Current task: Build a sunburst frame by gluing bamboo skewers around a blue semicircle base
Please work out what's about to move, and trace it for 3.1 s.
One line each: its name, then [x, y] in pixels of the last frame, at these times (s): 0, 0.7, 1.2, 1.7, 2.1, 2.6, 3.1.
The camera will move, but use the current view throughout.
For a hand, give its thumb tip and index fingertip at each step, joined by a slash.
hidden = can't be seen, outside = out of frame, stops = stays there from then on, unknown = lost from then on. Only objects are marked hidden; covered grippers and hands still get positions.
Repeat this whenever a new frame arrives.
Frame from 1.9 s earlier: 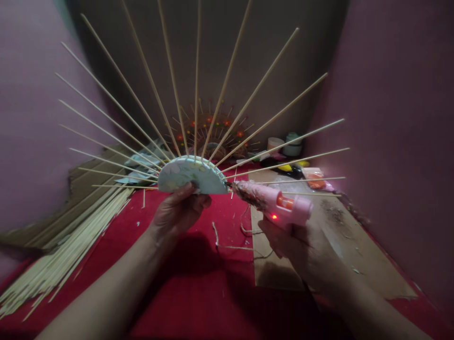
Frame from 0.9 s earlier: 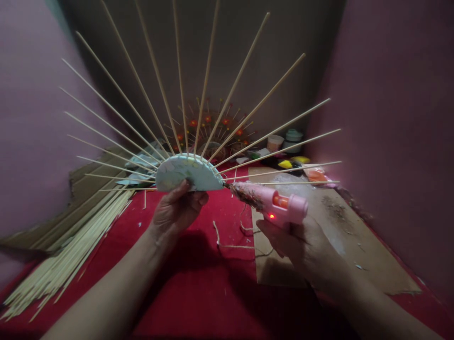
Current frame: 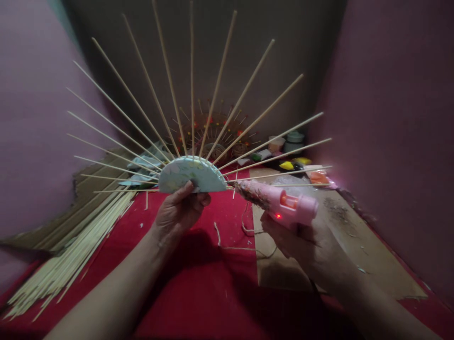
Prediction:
blue semicircle base with radiating skewers: [192, 174] [194, 190] [197, 191] stops
left hand: [199, 183]/[192, 177] [210, 199]/[215, 189] [212, 201]/[218, 191] [211, 202]/[216, 192] [210, 202]/[214, 192] [209, 201]/[212, 192] [207, 199]/[209, 195]

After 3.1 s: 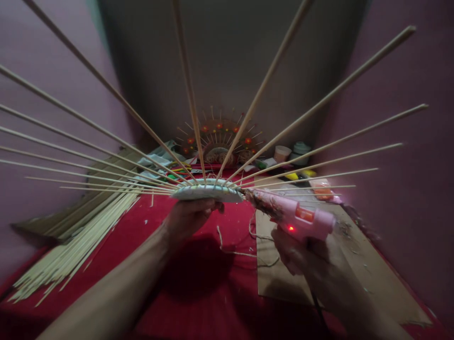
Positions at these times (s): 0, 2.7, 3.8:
pink hot glue gun: [293, 213] [285, 226] [254, 234]
left hand: [215, 202]/[217, 197] [224, 206]/[227, 199] [226, 206]/[231, 198]
right hand: [275, 230]/[282, 252] [267, 241]/[260, 216] [238, 250]/[224, 216]

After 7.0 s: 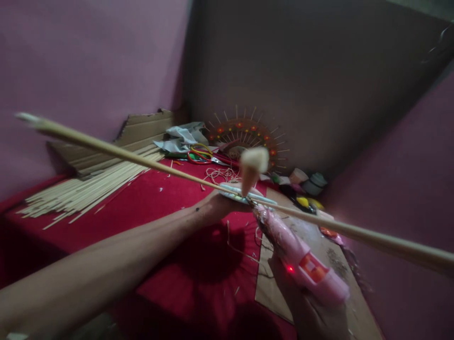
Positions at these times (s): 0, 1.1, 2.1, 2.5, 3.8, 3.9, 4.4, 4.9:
blue semicircle base with radiating skewers: [243, 195] hidden [246, 196] [247, 196] [240, 199] [241, 197] [232, 167] [232, 160]
pink hot glue gun: [298, 253] [284, 258] [274, 252] [271, 253] [256, 247] [251, 246] [307, 234] hidden
right hand: [276, 258]/[268, 224] [265, 264]/[257, 230] [259, 259]/[252, 228] [257, 263]/[250, 230] [240, 230]/[226, 216] [252, 254]/[238, 230] [308, 243]/[305, 232] unknown

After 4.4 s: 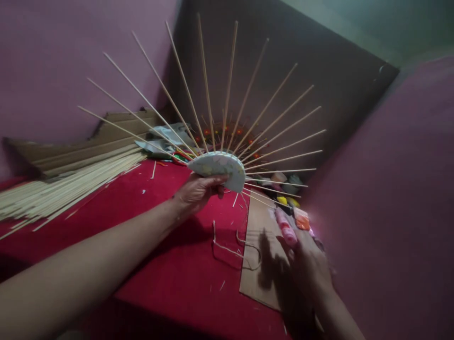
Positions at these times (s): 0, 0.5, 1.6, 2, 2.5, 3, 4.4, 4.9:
blue semicircle base with radiating skewers: [219, 169] [219, 163] [227, 187] [228, 194] [227, 193] [226, 193] [272, 198] [280, 201]
pink hot glue gun: [285, 229] hidden [277, 237] stops
short piece of twine: [234, 253] [234, 253] [233, 273] [237, 262] [221, 236] hidden hidden hidden
left hand: [230, 179]/[226, 176] [226, 172]/[221, 164] [244, 202]/[249, 199] [247, 207]/[250, 201] unknown

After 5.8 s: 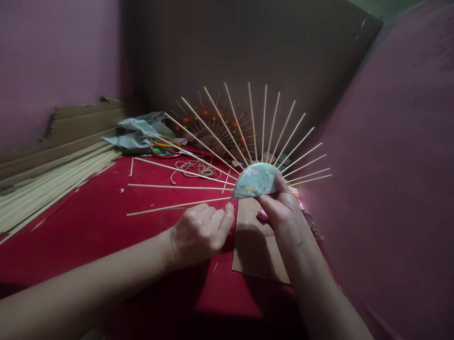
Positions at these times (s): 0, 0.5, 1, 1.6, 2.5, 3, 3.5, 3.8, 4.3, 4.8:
blue semicircle base with radiating skewers: [258, 180] [253, 179] [260, 170] [268, 173] [261, 177] [261, 181] [257, 182] [251, 185] [239, 193] [238, 196]
short bamboo skewer: hidden hidden hidden hidden hidden [201, 156] [233, 175] [239, 185] [235, 190] [225, 186]
left hand: [225, 217]/[234, 208] [224, 216]/[231, 211] [226, 209]/[238, 195] [162, 188]/[167, 191] [124, 158]/[120, 159] [213, 165]/[208, 164] [246, 188]/[237, 185] [255, 200]/[246, 196] [248, 199]/[241, 198] [238, 191]/[232, 195]
right hand: [268, 177]/[266, 169] [272, 168]/[266, 166] [270, 167]/[268, 162] [270, 177]/[274, 171] [264, 185]/[272, 180] [261, 188]/[267, 180] [258, 186]/[260, 182] [253, 187]/[256, 187] [236, 195]/[236, 195] [234, 199]/[228, 206]

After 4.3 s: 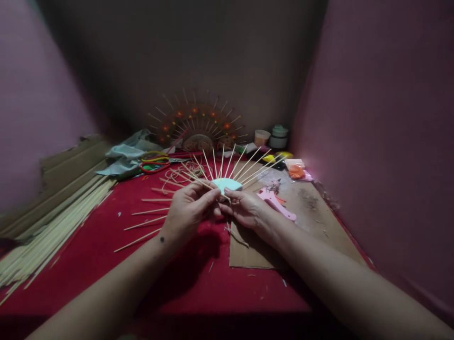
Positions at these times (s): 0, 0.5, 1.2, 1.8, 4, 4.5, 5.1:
blue semicircle base with radiating skewers: [226, 186] [217, 191] [217, 191] [217, 191] [207, 195] [209, 181] [212, 185]
short bamboo skewer: [207, 186] [198, 186] [192, 190] [191, 198] hidden [163, 255] [74, 234]
left hand: [223, 192]/[218, 193] [212, 186]/[209, 192] [208, 192]/[205, 196] [201, 206]/[198, 210] [193, 201]/[198, 203] [158, 261]/[173, 247] [112, 236]/[130, 227]
right hand: [223, 189]/[222, 189] [212, 195]/[208, 204] [219, 194]/[215, 202] [204, 225]/[201, 229] [224, 189]/[222, 189] [220, 178]/[220, 180] [223, 184]/[221, 182]

